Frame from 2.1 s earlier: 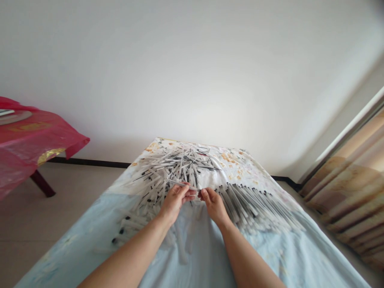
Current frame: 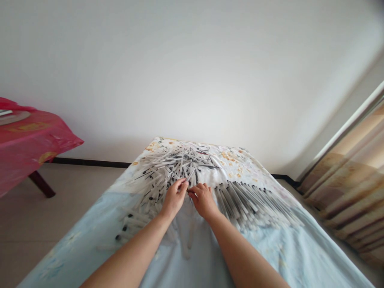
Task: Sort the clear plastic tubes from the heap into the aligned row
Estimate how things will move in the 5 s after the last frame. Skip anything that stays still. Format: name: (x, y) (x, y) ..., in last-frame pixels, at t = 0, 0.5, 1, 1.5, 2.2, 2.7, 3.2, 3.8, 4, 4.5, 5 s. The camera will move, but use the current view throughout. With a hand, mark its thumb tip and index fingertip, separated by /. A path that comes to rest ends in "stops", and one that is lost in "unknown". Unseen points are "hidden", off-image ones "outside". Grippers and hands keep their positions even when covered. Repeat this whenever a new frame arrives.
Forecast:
clear plastic pen tube: (184, 182) (181, 171) (178, 171) (181, 169) (193, 185) (202, 186) (201, 187) (201, 190) (202, 190) stops
small black end cap: hidden hidden hidden (183, 214) (208, 184) (215, 178) (213, 180) (213, 184) (214, 185) hidden hidden
left hand: (187, 182)/(188, 179) (182, 177)/(182, 175) (180, 177)/(181, 174) (183, 180)/(184, 176) (192, 190)/(196, 182) (196, 193)/(199, 186) (196, 194)/(200, 187) (197, 194)/(200, 191) (199, 194)/(200, 199) (200, 194)/(201, 198) (201, 194)/(198, 205)
right hand: (191, 193)/(189, 192) (182, 201)/(178, 197) (175, 215)/(173, 208) (185, 212)/(190, 208) (209, 187)/(207, 183) (217, 181)/(215, 178) (214, 183)/(211, 180) (214, 185)/(212, 183) stops

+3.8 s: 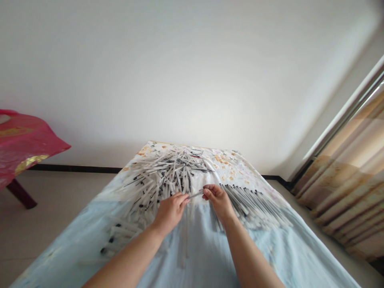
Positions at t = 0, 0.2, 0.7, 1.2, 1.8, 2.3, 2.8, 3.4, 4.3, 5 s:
clear plastic pen tube: (193, 196) (194, 197) (194, 196) (196, 197) (210, 211) (228, 210) hidden hidden hidden hidden
clear plastic pen tube: hidden hidden hidden hidden hidden hidden hidden hidden (174, 179) (170, 186)
thin pen ink refill: hidden hidden hidden hidden hidden hidden hidden hidden (188, 191) (206, 191)
left hand: (188, 200)/(191, 198) (191, 200)/(192, 205) (192, 201)/(192, 205) (193, 201)/(190, 212) (200, 215)/(202, 198) (189, 201)/(193, 194) (181, 203)/(183, 203) (183, 200)/(183, 204) (176, 186)/(181, 188) (174, 185)/(173, 186)
right hand: (205, 191)/(204, 189) (206, 191)/(204, 189) (207, 190)/(204, 187) (208, 191)/(205, 189) (220, 217)/(216, 216) (231, 209)/(228, 203) (194, 210)/(192, 207) (193, 203)/(195, 202) (183, 199)/(184, 201) (199, 190)/(199, 191)

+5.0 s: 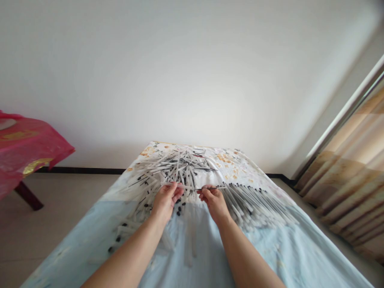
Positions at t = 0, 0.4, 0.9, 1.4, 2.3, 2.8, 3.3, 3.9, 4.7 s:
thin pen ink refill: (210, 189) (209, 188) (207, 189) (188, 187) hidden hidden hidden hidden hidden
small black pen tip: hidden hidden hidden hidden (183, 203) (194, 188) stops
right hand: (203, 188)/(203, 189) (201, 188)/(199, 187) (200, 189)/(201, 190) (204, 187)/(201, 182) (187, 205)/(181, 202) (197, 190)/(195, 187) (197, 190)/(196, 186) (199, 190)/(197, 184) (200, 189)/(197, 191)

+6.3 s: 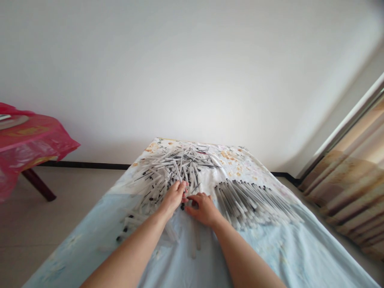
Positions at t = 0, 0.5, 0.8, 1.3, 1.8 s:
clear plastic pen tube: (179, 175) (189, 189) (196, 187) stops
small black end cap: (184, 206) (202, 183) (214, 179) stops
left hand: (187, 182)/(189, 185) (192, 191)/(192, 187) (193, 193)/(195, 189) (194, 193)/(196, 190) (194, 192)/(192, 198)
right hand: (188, 208)/(186, 199) (202, 190)/(202, 183) (219, 180)/(217, 178) (217, 180)/(216, 178) (215, 182)/(214, 180)

